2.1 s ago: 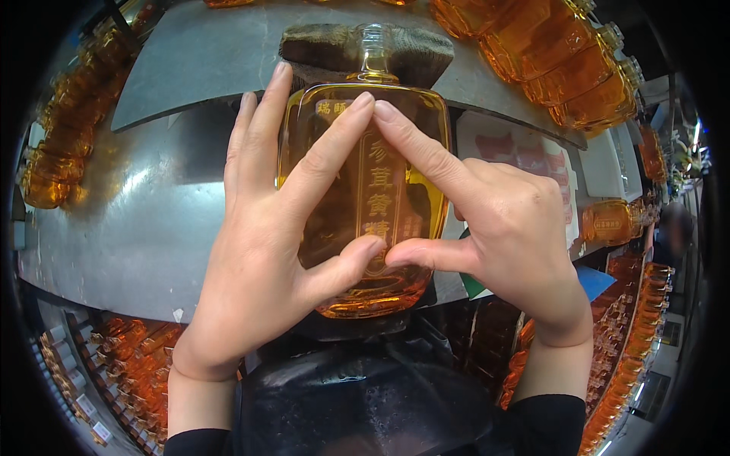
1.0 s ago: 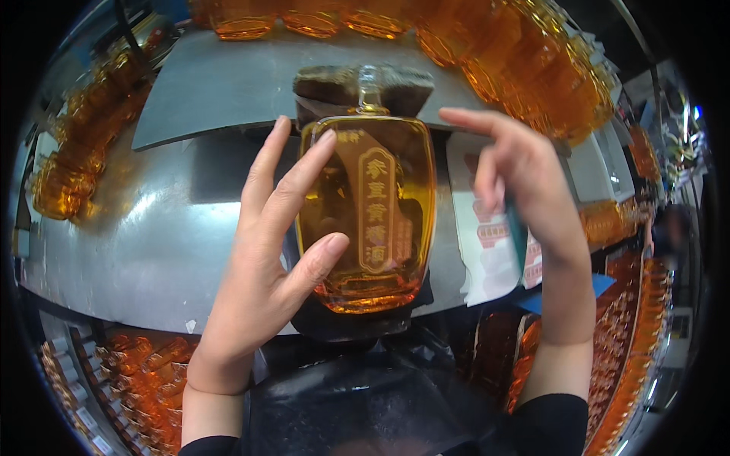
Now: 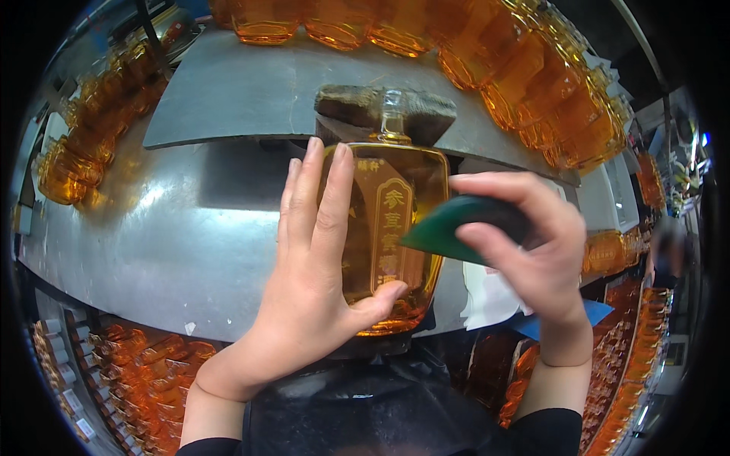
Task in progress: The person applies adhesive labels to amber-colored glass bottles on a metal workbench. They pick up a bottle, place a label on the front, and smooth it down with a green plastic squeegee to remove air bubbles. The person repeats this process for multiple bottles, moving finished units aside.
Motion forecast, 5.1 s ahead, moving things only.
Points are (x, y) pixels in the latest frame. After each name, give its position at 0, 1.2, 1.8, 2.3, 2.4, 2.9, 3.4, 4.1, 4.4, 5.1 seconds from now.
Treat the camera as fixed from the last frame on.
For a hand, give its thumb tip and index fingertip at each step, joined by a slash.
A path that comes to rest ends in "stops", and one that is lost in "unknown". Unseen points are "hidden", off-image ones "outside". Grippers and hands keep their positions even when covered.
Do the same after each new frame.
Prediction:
green plastic squeegee: (456, 228) (348, 325) (549, 221) outside outside (287, 13) (553, 281) (517, 339) (499, 362) (486, 343)
amber glass bottle: (382, 234) (382, 234) (428, 251) (181, 7) (198, 3) (208, 24) stops
amber glass bottle: hidden hidden hidden (60, 160) (60, 160) (62, 186) (223, 309) (351, 229) (384, 233) (378, 237)
pink and gold label: (392, 228) (392, 228) (259, 69) outside hidden hidden hidden hidden hidden hidden
pink and gold label: hidden hidden hidden hidden hidden hidden (501, 247) (502, 292) (506, 305) (393, 234)
left hand: (386, 282)/(340, 146) (278, 269)/(283, 180) (373, 211)/(395, 182) (135, 218)/(132, 198) (109, 207)/(100, 196) (84, 175)/(71, 187) (159, 285)/(191, 228) (273, 244)/(256, 178) (364, 350)/(283, 209) (373, 292)/(364, 188)
right hand: (464, 213)/(464, 165) (384, 336)/(368, 341) (529, 225)/(531, 154) unknown

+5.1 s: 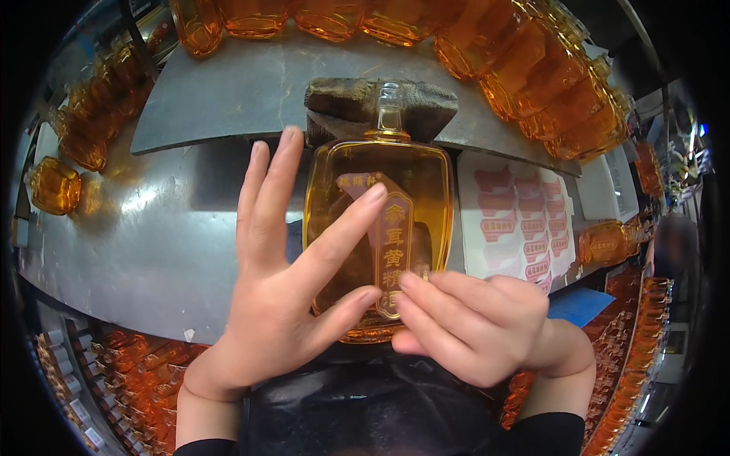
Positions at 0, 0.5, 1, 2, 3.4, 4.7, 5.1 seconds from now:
green plastic squeegee: (490, 342) (468, 315) (470, 319) (481, 314) (459, 300) (508, 319) (521, 268)
amber glass bottle: (379, 237) (379, 237) (379, 237) (379, 237) (379, 237) (385, 291) outside
pink and gold label: (392, 239) (389, 232) (390, 236) (391, 234) (391, 239) (415, 325) outside
left hand: (372, 296)/(360, 189) (369, 268)/(367, 155) (378, 285)/(362, 168) (375, 283)/(371, 172) (358, 254)/(357, 160) (427, 245)/(388, 221) outside
right hand: (414, 315)/(413, 284) (406, 287)/(412, 171) (401, 294)/(400, 178) (414, 290)/(432, 150) (455, 306)/(455, 278) (492, 323)/(513, 309) (509, 272)/(527, 258)

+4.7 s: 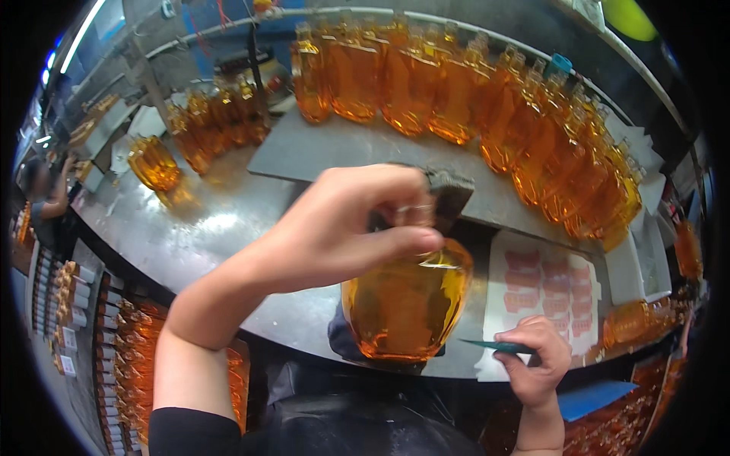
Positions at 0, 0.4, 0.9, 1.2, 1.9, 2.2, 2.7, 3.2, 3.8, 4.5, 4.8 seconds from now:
green plastic squeegee: (500, 347) (522, 316) (531, 281) (515, 276) (520, 380) (530, 389) (547, 403) (522, 379) (458, 318) stops
amber glass bottle: (405, 294) (341, 84) (348, 106) stops
amber glass bottle: (192, 142) (192, 142) (192, 142) (187, 157) (343, 259) (373, 257) (417, 260) (410, 266) (406, 257) stops
pink and gold label: (413, 291) (347, 79) hidden hidden hidden hidden hidden hidden hidden hidden hidden
pink and gold label: hidden hidden hidden hidden (561, 358) (550, 363) (549, 357) (417, 254) (417, 250) (416, 256) (415, 257)
left hand: (426, 245)/(407, 229) (353, 29)/(347, 23) (194, 115)/(176, 114) (197, 159)/(182, 163) (298, 222)/(316, 202) (349, 211)/(361, 201) (405, 292)/(419, 250) (388, 339)/(373, 251) (394, 288)/(408, 207) (402, 291)/(409, 211) (400, 293)/(412, 215)
right hand: (487, 351)/(502, 335) (512, 320)/(527, 307) (523, 281)/(528, 265) (509, 279)/(514, 261) (529, 345)/(538, 333) (524, 390)/(555, 359) (551, 366)/(549, 361) (435, 298)/(429, 282) (422, 300)/(430, 221) (417, 304)/(428, 227) (416, 304)/(427, 228)

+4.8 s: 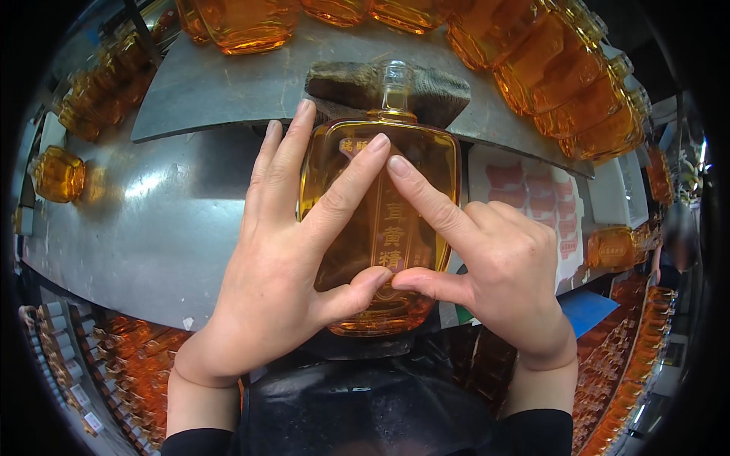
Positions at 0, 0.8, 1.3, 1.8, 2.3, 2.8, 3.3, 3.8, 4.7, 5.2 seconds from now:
green plastic squeegee: (463, 313) (438, 215) (407, 263) (428, 81) (365, 404) (535, 276) (544, 221) (526, 202) (525, 320) (543, 326)
amber glass bottle: (380, 226) (380, 226) (380, 226) (380, 226) (383, 215) (136, 52) (159, 28) stops
amber glass bottle: (58, 176) (58, 176) (58, 176) (58, 176) (58, 176) (58, 176) (58, 176) (66, 185) (354, 208) (362, 231)
pink and gold label: (392, 222) (403, 222) (403, 222) (403, 222) (400, 206) (109, 50) hidden hidden hidden hidden
pink and gold label: hidden hidden hidden hidden hidden hidden hidden hidden (537, 268) (535, 289)
left hand: (375, 272)/(377, 152) (390, 280)/(368, 134) (336, 309)/(265, 147) (273, 280)/(263, 153) (422, 67)/(401, 45) unknown
right hand: (401, 286)/(404, 170) (449, 215)/(450, 156) (456, 256)/(431, 252) (424, 112)/(417, 83) (398, 398)/(386, 399) (529, 284)/(547, 260) (536, 218)/(545, 195) (523, 195)/(530, 176) (532, 288)/(541, 272) (526, 310)/(531, 303)

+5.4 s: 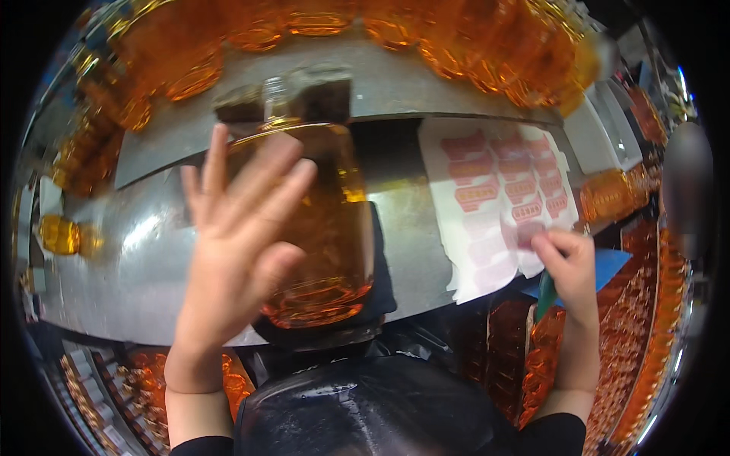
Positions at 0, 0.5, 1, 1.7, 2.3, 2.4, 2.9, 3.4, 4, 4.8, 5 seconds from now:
green plastic squeegee: (545, 294) (494, 298) (384, 297) (389, 300) (398, 303) (401, 303) (409, 306) (405, 298) (252, 154) (271, 197) (243, 255)
pink and gold label: (528, 236) (303, 226) (289, 219) (298, 223) stops
left hand: (310, 247)/(295, 170) (255, 301)/(256, 259) (297, 263)/(256, 152) (308, 272)/(270, 167) (302, 267)/(270, 162) (300, 264)/(271, 159) (272, 260)/(241, 163) (301, 274)/(274, 167) (320, 284)/(224, 157) (199, 311)/(185, 190) (176, 282)/(181, 198)
right hand: (532, 243)/(524, 238) (343, 295)/(340, 257) (330, 277)/(299, 163) (340, 282)/(303, 180) (340, 275)/(298, 174) (344, 274)/(299, 172) (343, 269)/(294, 167) (343, 279)/(296, 173) (276, 136)/(235, 86) (292, 186)/(261, 179) (289, 279)/(260, 283)

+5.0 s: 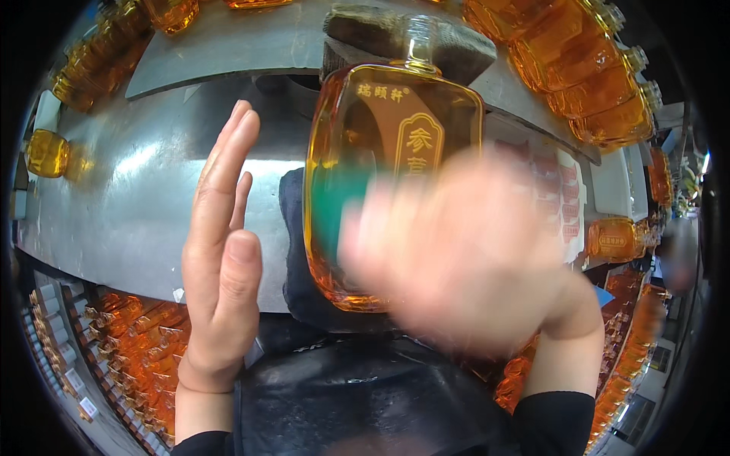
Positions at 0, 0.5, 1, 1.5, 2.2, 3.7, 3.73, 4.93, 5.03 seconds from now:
green plastic squeegee: (340, 211) (427, 353) (681, 233) (642, 119) (566, 291) hidden hidden (533, 242) (564, 168)
amber glass bottle: (394, 188) (389, 194) (616, 151) (559, 59) stops
amber glass bottle: hidden hidden (69, 61) (141, 17) (141, 220) (399, 186) (406, 184) (393, 187) (393, 187)
pink and gold label: (415, 171) (407, 193) (611, 159) hidden hidden hidden hidden hidden hidden
pink and gold label: hidden hidden hidden hidden (559, 226) (407, 185) (415, 186) (401, 185) (409, 187)
left hand: (244, 236)/(247, 113) (310, 116)/(355, 109) (192, 174)/(202, 128) (153, 11)/(121, 19) (116, 231)/(104, 205) (370, 297)/(328, 156) (370, 295)/(330, 147) (404, 253)/(389, 109) (400, 250)/(396, 112)
right hand: (393, 253)/(370, 254) (475, 333)/(460, 326) unknown

